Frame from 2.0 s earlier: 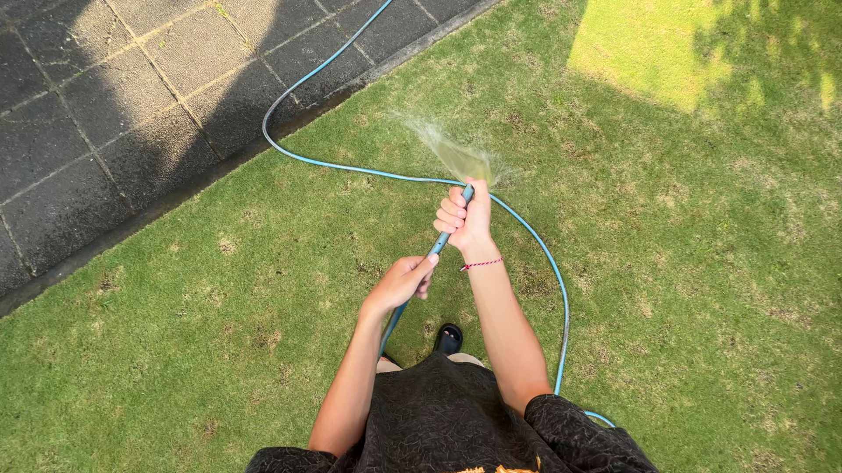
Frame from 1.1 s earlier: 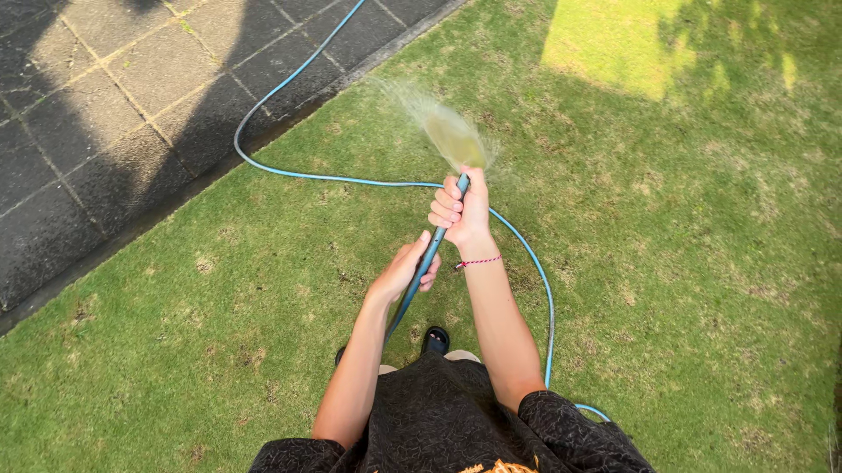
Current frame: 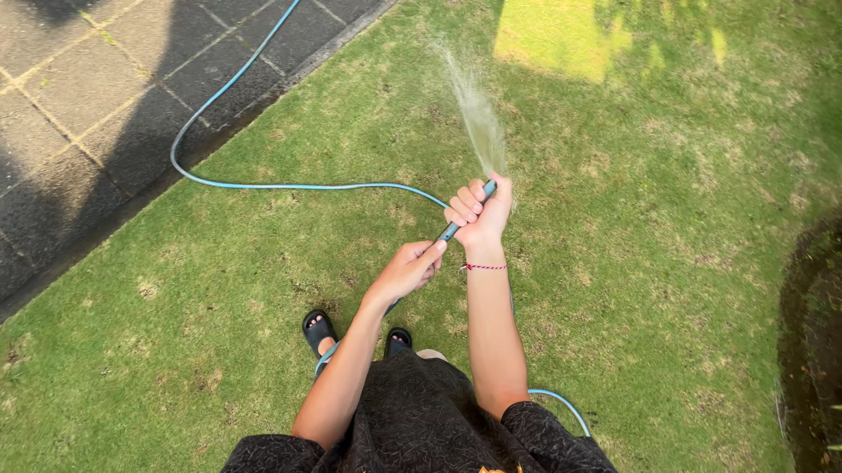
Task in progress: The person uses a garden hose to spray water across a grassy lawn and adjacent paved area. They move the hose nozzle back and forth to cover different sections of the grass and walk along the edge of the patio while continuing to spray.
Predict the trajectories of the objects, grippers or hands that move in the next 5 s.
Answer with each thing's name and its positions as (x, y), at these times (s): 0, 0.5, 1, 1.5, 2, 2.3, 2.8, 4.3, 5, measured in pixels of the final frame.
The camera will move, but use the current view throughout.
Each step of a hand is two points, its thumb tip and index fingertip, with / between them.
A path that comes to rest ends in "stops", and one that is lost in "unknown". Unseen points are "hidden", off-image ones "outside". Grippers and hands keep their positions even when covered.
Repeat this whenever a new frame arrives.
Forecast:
blue garden hose: (449, 233) (467, 244) (438, 232) (382, 214) (313, 183) (279, 173) (248, 171) (224, 190) (213, 190)
left hand: (443, 244)/(436, 268) (461, 256)/(445, 276) (431, 247)/(416, 270) (375, 225)/(363, 249) (306, 195)/(297, 219) (271, 182)/(264, 208) (242, 179)/(237, 205) (219, 199)/(217, 222) (219, 201)/(212, 221)
right hand: (495, 170)/(486, 198) (525, 188)/(512, 214) (482, 173)/(472, 200) (421, 152)/(416, 182) (350, 123)/(344, 151) (313, 114)/(308, 140) (279, 112)/(276, 136) (236, 134)/(242, 152) (221, 122)/(227, 145)

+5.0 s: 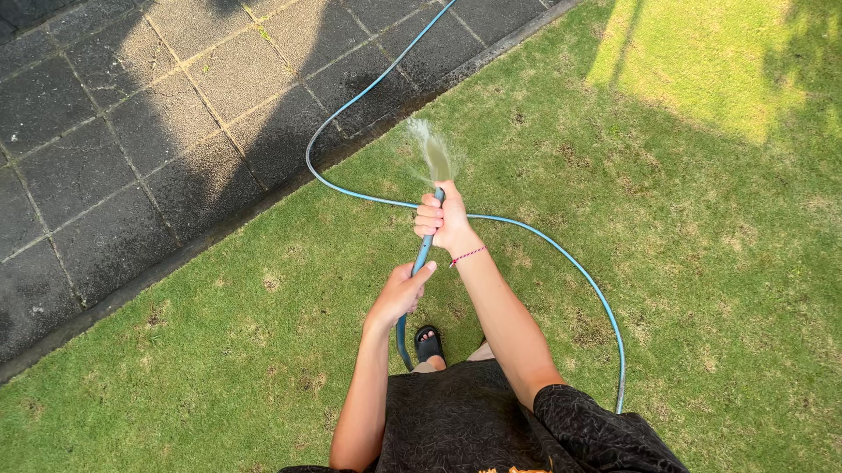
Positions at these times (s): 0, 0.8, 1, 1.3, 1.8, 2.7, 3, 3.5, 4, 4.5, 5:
blue garden hose: (424, 248) (444, 248) (456, 250) (472, 253) (492, 254) (549, 247) (560, 246) (591, 245) (626, 238) (652, 234) (631, 218)
left hand: (434, 264)/(421, 281) (454, 269)/(436, 281) (465, 272)/(446, 283) (479, 274)/(459, 284) (500, 275)/(480, 284) (539, 254)/(522, 274) (553, 254)/(534, 273) (586, 253)/(564, 270) (623, 246)/(599, 264) (652, 244)/(625, 261) (634, 230)/(609, 247)
right hand: (438, 178)/(442, 205) (466, 182)/(468, 208) (486, 189)/(484, 214) (506, 195)/(501, 218) (533, 202)/(525, 224) (606, 201)/(589, 224) (614, 202)/(599, 223) (649, 203)/(632, 225) (688, 199)/(671, 219) (726, 192)/(704, 214) (683, 171)/(673, 193)

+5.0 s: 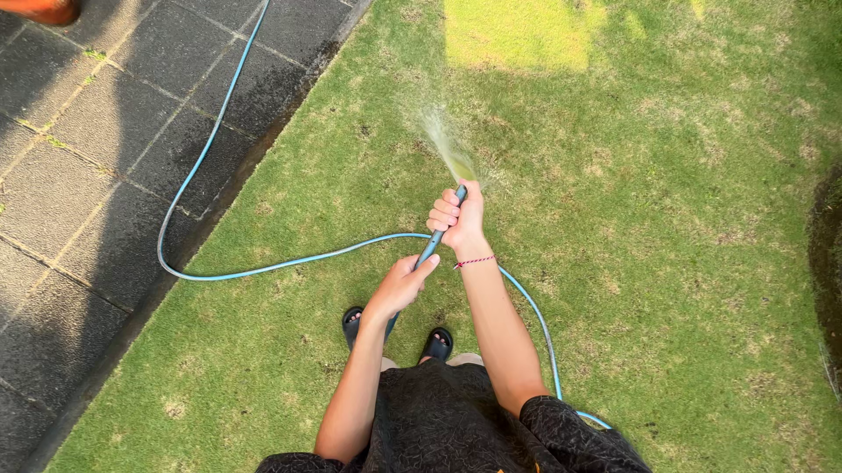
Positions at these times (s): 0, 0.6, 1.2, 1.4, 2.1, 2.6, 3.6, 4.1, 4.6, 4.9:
blue garden hose: (433, 243) (350, 221) (288, 212) (278, 209) (294, 206) (348, 217) (477, 265) (523, 284) (542, 287) (544, 285)
left hand: (436, 258)/(426, 278) (350, 236)/(346, 256) (290, 225)/(289, 245) (281, 222)/(283, 241) (295, 220)/(293, 238) (346, 232)/(339, 247) (473, 284)/(453, 290) (520, 300)/(493, 307) (536, 310)/(508, 307) (539, 307)/(510, 304)
right hand: (463, 177)/(461, 204) (372, 162)/(372, 185) (303, 150)/(305, 173) (290, 144)/(292, 167) (313, 142)/(313, 167) (385, 160)/(379, 184) (538, 231)/(521, 251) (588, 255)/(569, 274) (613, 259)/(591, 276) (619, 261)/(596, 275)

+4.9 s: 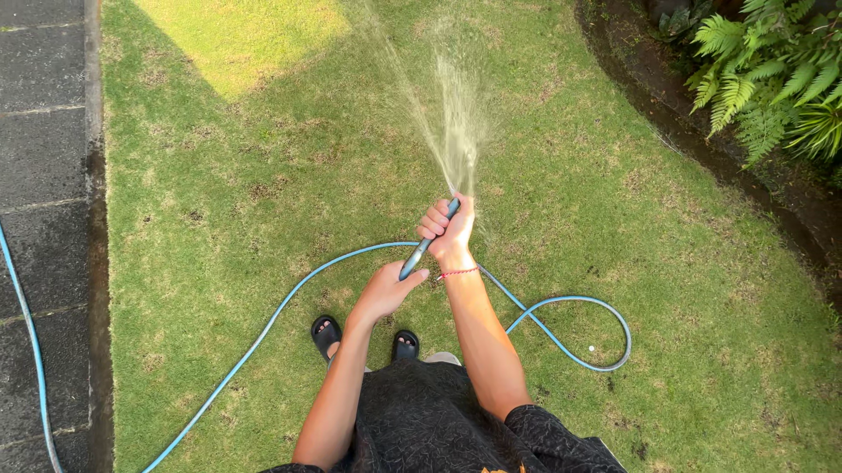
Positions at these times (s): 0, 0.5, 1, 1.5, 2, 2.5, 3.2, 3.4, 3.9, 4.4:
blue garden hose: (418, 252) (385, 240) (336, 223) (289, 214) (319, 219) (383, 241) (471, 286) (481, 293) (467, 276) (454, 267)
left hand: (426, 274)/(405, 289) (392, 262)/(373, 276) (335, 236)/(331, 255) (292, 229)/(288, 250) (317, 234)/(311, 253) (379, 254)/(361, 271) (465, 298)/(442, 311) (476, 304)/(453, 316) (464, 290)/(444, 302) (450, 279)/(429, 291)
right hand: (459, 190)/(450, 214) (412, 177)/(409, 200) (369, 162)/(363, 187) (314, 150)/(310, 175) (352, 160)/(345, 184) (430, 193)/(417, 214) (532, 257)/(515, 272) (543, 265)/(526, 281) (518, 231)/(505, 252) (514, 230)/(497, 249)

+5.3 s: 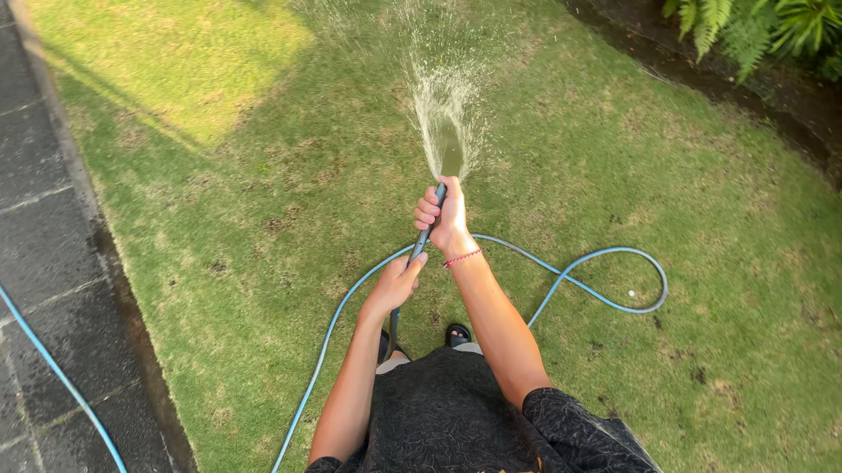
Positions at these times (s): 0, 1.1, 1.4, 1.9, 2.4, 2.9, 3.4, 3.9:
blue garden hose: (421, 242) (333, 253) (335, 252) (376, 232) (441, 201) (478, 188) (501, 178) (510, 176)
left hand: (424, 257)/(414, 276) (344, 264)/(344, 282) (344, 263)/(345, 282) (384, 242)/(382, 263) (444, 217)/(439, 236) (480, 201)/(469, 222) (501, 193)/(487, 215) (511, 185)/(495, 207)
right hand: (442, 175)/(441, 202) (336, 179)/(337, 207) (340, 178)/(342, 206) (386, 158)/(386, 185) (465, 137)/(461, 161) (506, 125)/(501, 148) (534, 117)/(526, 143) (553, 114)/(545, 140)

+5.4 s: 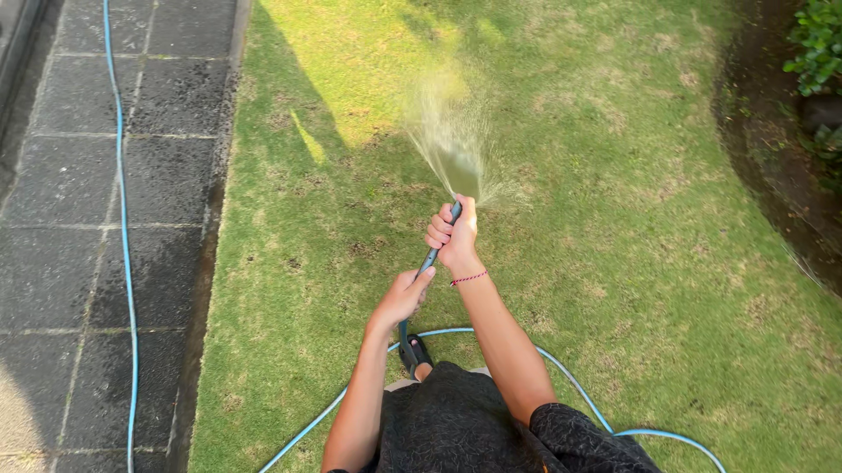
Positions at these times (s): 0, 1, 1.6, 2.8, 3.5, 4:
blue garden hose: (429, 259) (414, 235) (439, 224) (389, 261) (326, 298) (304, 312)
left hand: (430, 271)/(422, 290) (420, 247)/(418, 268) (445, 235)/(445, 258) (397, 270)/(403, 293) (333, 310)/(341, 330) (312, 324)/(320, 343)
right hand: (461, 193)/(454, 221) (423, 161)/(425, 189) (442, 151)/(447, 178) (374, 191)/(386, 216) (307, 231)/(318, 253) (283, 245)/(294, 267)

